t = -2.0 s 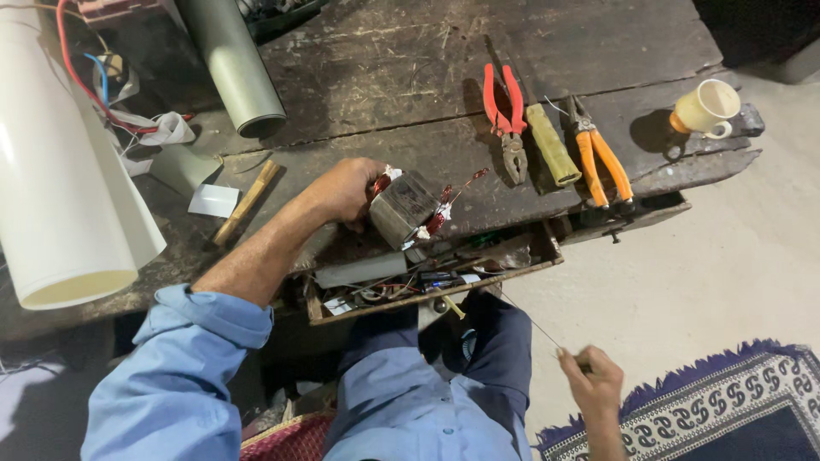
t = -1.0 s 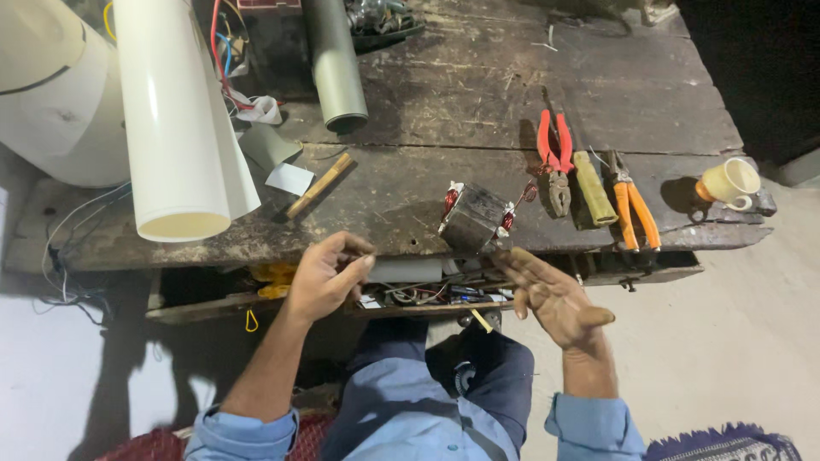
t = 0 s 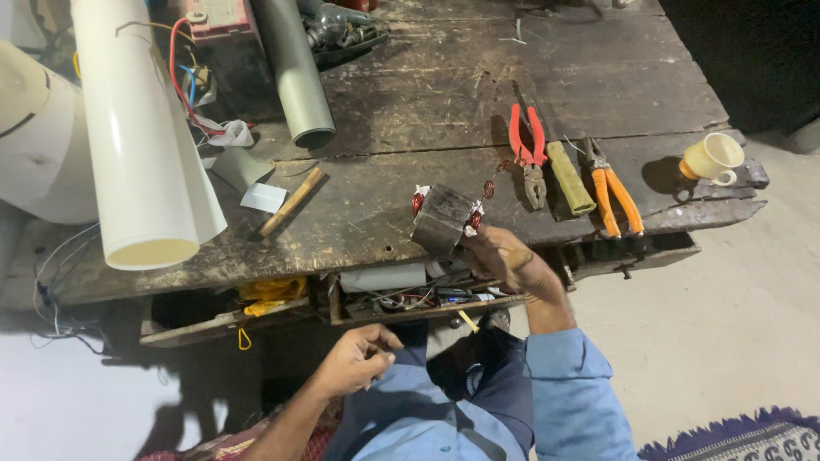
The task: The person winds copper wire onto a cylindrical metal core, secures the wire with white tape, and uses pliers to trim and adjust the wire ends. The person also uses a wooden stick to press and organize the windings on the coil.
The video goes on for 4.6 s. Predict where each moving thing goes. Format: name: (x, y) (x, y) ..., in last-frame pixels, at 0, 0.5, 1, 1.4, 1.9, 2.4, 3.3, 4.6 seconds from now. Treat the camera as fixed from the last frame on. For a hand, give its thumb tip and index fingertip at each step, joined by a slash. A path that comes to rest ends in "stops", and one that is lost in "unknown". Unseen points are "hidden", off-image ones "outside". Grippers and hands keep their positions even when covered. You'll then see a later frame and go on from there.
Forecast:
metal core with copper windings: (443, 219) (443, 219) (443, 219) (443, 219) (442, 218) (442, 218) (462, 208) (459, 207)
wooden stick: (292, 201) (295, 191) (446, 301) (489, 279) hidden hidden hidden hidden
left hand: (396, 355)/(401, 346) (289, 200)/(280, 185) (398, 293)/(415, 282) (430, 285)/(422, 259) (411, 206)/(414, 192) (400, 216)/(413, 200) (484, 166)/(438, 193) (448, 174)/(454, 186)
right hand: (519, 250)/(452, 232) (535, 267)/(517, 245) (513, 321)/(493, 291) (511, 302)/(509, 288) (473, 244)/(475, 231) (464, 243)/(464, 231) (464, 194)/(476, 201) (491, 192)/(495, 221)

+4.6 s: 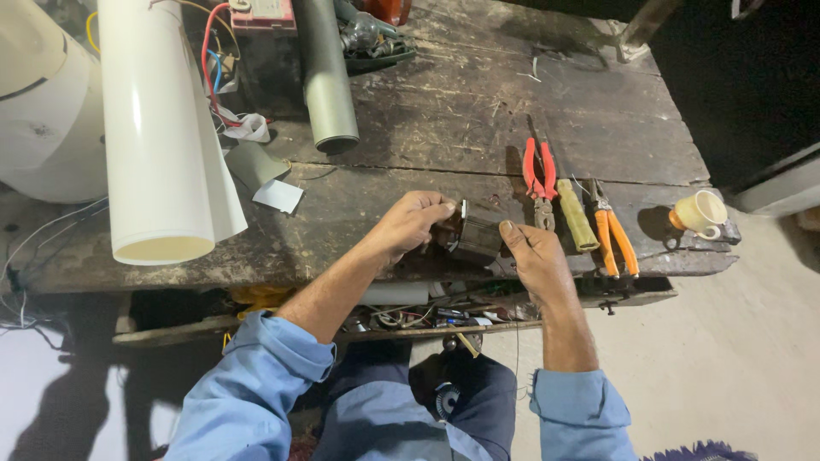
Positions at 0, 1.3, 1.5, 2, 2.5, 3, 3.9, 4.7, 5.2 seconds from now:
metal core with copper windings: (478, 233) (478, 223) (482, 222) (493, 221) stops
wooden stick: hidden (555, 247) (568, 261) (520, 240) (525, 246) (524, 249) (480, 246) (469, 242) (467, 243)
left hand: (470, 198)/(473, 210) (471, 214)/(459, 188) (468, 207)/(459, 184) (497, 239)/(500, 232) (477, 220)/(495, 219) (476, 233)/(493, 230) (447, 224)/(458, 226) (443, 229)/(437, 216) (446, 230)/(441, 222)
right hand: (503, 220)/(501, 248) (590, 267)/(584, 263) (604, 288)/(600, 277) (562, 269)/(558, 259) (541, 285)/(553, 260) (527, 286)/(539, 256) (518, 257)/(509, 242) (510, 247)/(500, 255) (509, 248)/(502, 252)

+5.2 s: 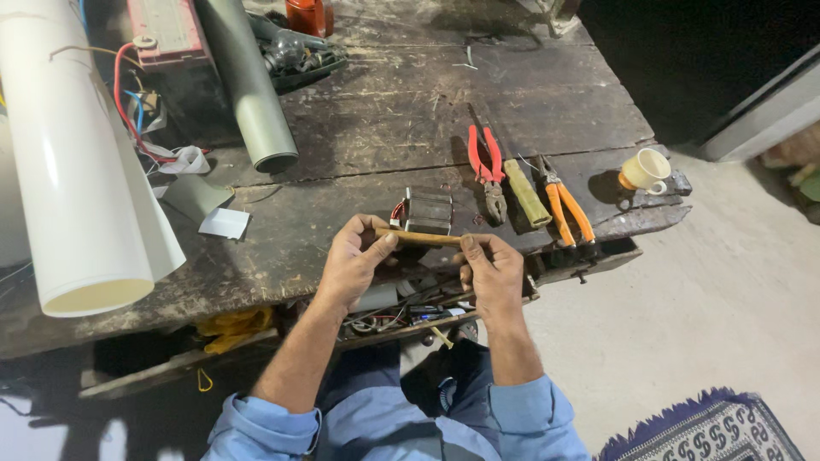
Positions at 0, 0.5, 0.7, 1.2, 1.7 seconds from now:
wooden stick: (424, 238) (432, 238) (428, 238) (527, 225) (482, 234)
left hand: (399, 228)/(395, 222) (408, 232)/(401, 225) (409, 234)/(401, 223) (431, 220)/(404, 187) (396, 210)/(392, 185)
right hand: (466, 235)/(462, 241) (470, 231)/(465, 238) (470, 232)/(465, 236) (554, 259)/(557, 250) (513, 252)/(516, 244)

